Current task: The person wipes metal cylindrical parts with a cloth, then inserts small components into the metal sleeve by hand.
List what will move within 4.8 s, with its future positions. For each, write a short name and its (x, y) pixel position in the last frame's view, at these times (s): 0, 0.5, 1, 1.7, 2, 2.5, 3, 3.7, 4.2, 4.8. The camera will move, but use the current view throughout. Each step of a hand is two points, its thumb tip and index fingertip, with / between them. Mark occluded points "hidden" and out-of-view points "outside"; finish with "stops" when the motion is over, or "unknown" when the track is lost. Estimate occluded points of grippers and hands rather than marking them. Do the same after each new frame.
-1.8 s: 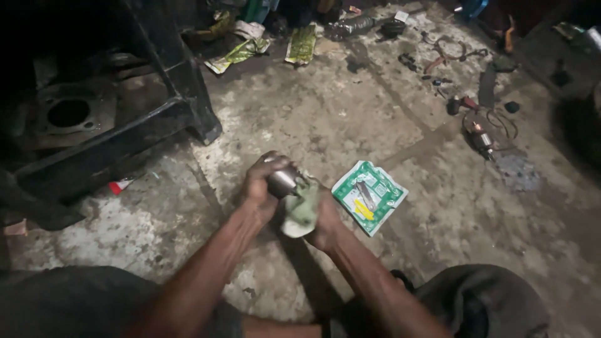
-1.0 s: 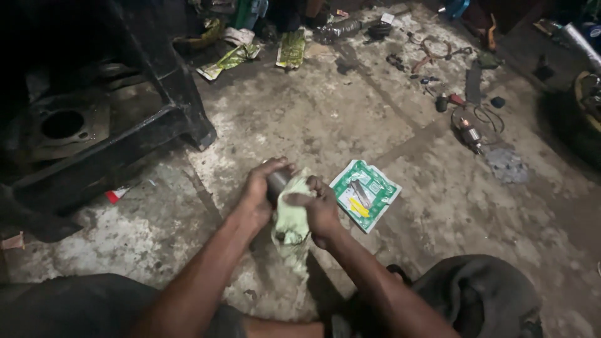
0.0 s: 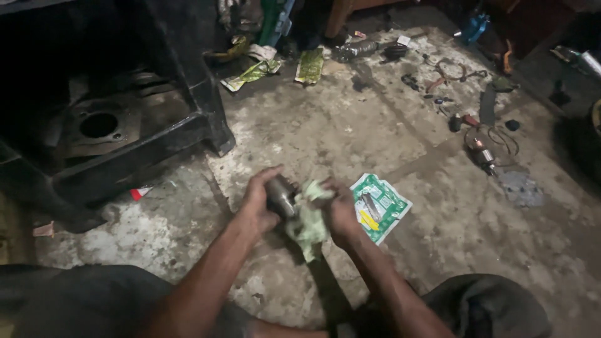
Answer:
metal cylindrical sleeve: (281, 196) (264, 186) (266, 186) (275, 187) (271, 197) (261, 198) (251, 189) (259, 155) (254, 155) (247, 181)
pale green striped cloth: (310, 218) (321, 200) (293, 191) (327, 210) (321, 212) stops
left hand: (279, 166)/(284, 175) (252, 161)/(276, 172) (251, 163)/(269, 170) (290, 198)/(280, 176) (285, 210)/(285, 181) (256, 212)/(252, 174) (247, 194)/(251, 186) (252, 177)/(255, 153) (249, 172)/(257, 149) (248, 187)/(250, 180)
right hand: (307, 201)/(316, 192) (330, 172)/(325, 175) (288, 213)/(285, 194) (329, 198)/(325, 195) (315, 211)/(318, 200) (317, 210)/(322, 199) (320, 211)/(323, 202) (319, 211)/(324, 201) (319, 217)/(323, 205) (317, 216)/(322, 207)

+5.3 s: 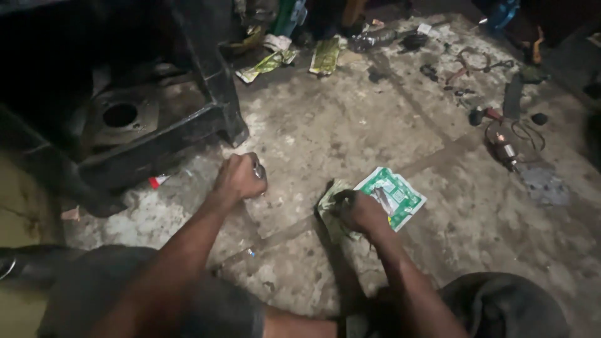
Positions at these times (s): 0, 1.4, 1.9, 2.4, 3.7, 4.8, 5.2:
metal cylindrical sleeve: (257, 171) (244, 156) (269, 175) (271, 180) (291, 196) (281, 186) (293, 194)
pale green striped cloth: (332, 207) (330, 211) (312, 235) (275, 244) stops
left hand: (259, 172)/(257, 161) (227, 141)/(245, 147) (262, 148)/(269, 159) (268, 150)/(271, 158) (296, 170)/(300, 183) (276, 166)/(281, 177) (291, 170)/(294, 181)
right hand: (331, 210)/(336, 201) (330, 212)/(329, 200) (317, 229)/(319, 220) (311, 209)/(307, 193) (304, 226)/(295, 194) (305, 225)/(296, 191) (305, 228)/(293, 195)

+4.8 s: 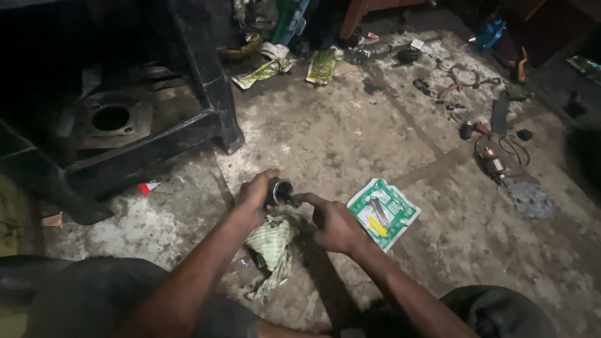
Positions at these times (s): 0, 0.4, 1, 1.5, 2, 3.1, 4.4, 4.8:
metal cylindrical sleeve: (279, 192) (291, 200) (286, 200) (282, 201) (288, 199) (283, 194) (279, 190) (276, 191)
left hand: (276, 171)/(280, 182) (291, 176)/(292, 188) (287, 178)/(292, 190) (281, 175)/(285, 184) (288, 175)/(295, 186) (280, 163)/(282, 182) (275, 163)/(281, 179) (270, 162)/(279, 176)
right hand: (303, 232)/(295, 198) (302, 235)/(291, 201) (303, 232)/(292, 202) (304, 234)/(293, 203) (304, 234)/(293, 198) (295, 236)/(285, 196) stops

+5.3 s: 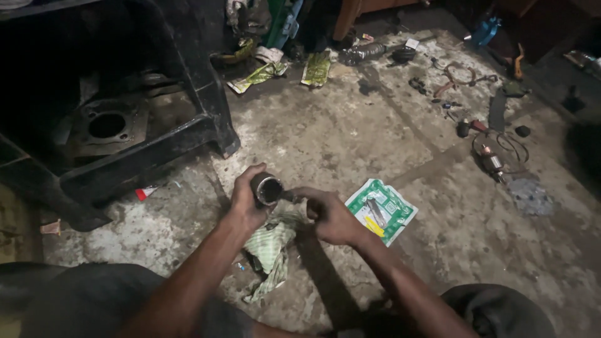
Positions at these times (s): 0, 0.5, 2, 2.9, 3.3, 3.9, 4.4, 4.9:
metal cylindrical sleeve: (266, 189) (282, 205) (251, 190) (284, 205) (283, 205) (275, 199) (271, 197) (277, 200)
left hand: (260, 166)/(265, 173) (283, 180)/(286, 189) (244, 166)/(256, 176) (281, 171)/(285, 190) (280, 171)/(282, 189) (269, 166)/(276, 186) (267, 165)/(272, 181) (273, 168)/(278, 186)
right hand: (305, 231)/(286, 195) (297, 247)/(281, 204) (314, 236)/(290, 198) (301, 240)/(290, 206) (295, 244)/(286, 206) (297, 244)/(278, 204) (302, 241)/(280, 197) (298, 238)/(281, 205)

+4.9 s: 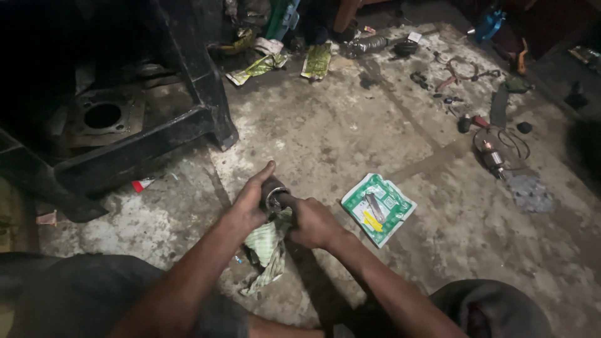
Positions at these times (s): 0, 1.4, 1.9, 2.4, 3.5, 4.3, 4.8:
metal cylindrical sleeve: (274, 194) (267, 191) (276, 195) (277, 196) (270, 197) (261, 186) (271, 192)
left hand: (270, 162)/(275, 180) (249, 158)/(267, 177) (261, 159)/(275, 182) (260, 161)/(276, 182) (254, 161)/(270, 183) (251, 155)/(257, 170) (263, 164)/(273, 176)

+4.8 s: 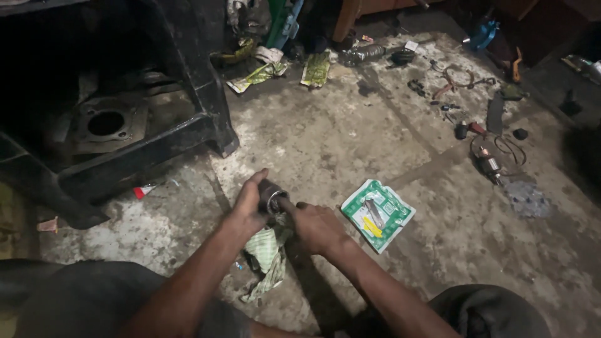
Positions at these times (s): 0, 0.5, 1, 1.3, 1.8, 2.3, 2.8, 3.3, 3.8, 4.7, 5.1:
left hand: (265, 170)/(274, 181) (264, 170)/(274, 183) (255, 170)/(269, 180) (251, 174)/(266, 178) (253, 174)/(265, 181) (273, 174)/(279, 187) (274, 179)/(277, 190) (272, 178)/(274, 188) (265, 179)/(271, 189) (254, 176)/(263, 183) (253, 176)/(262, 184)
right hand: (296, 243)/(279, 196) (295, 243)/(280, 199) (305, 236)/(287, 204) (299, 240)/(285, 203) (299, 228)/(294, 200) (295, 244)/(280, 203) (295, 241)/(282, 213) (297, 242)/(278, 213) (303, 245)/(278, 213) (386, 221)/(386, 194) (384, 228)/(386, 203)

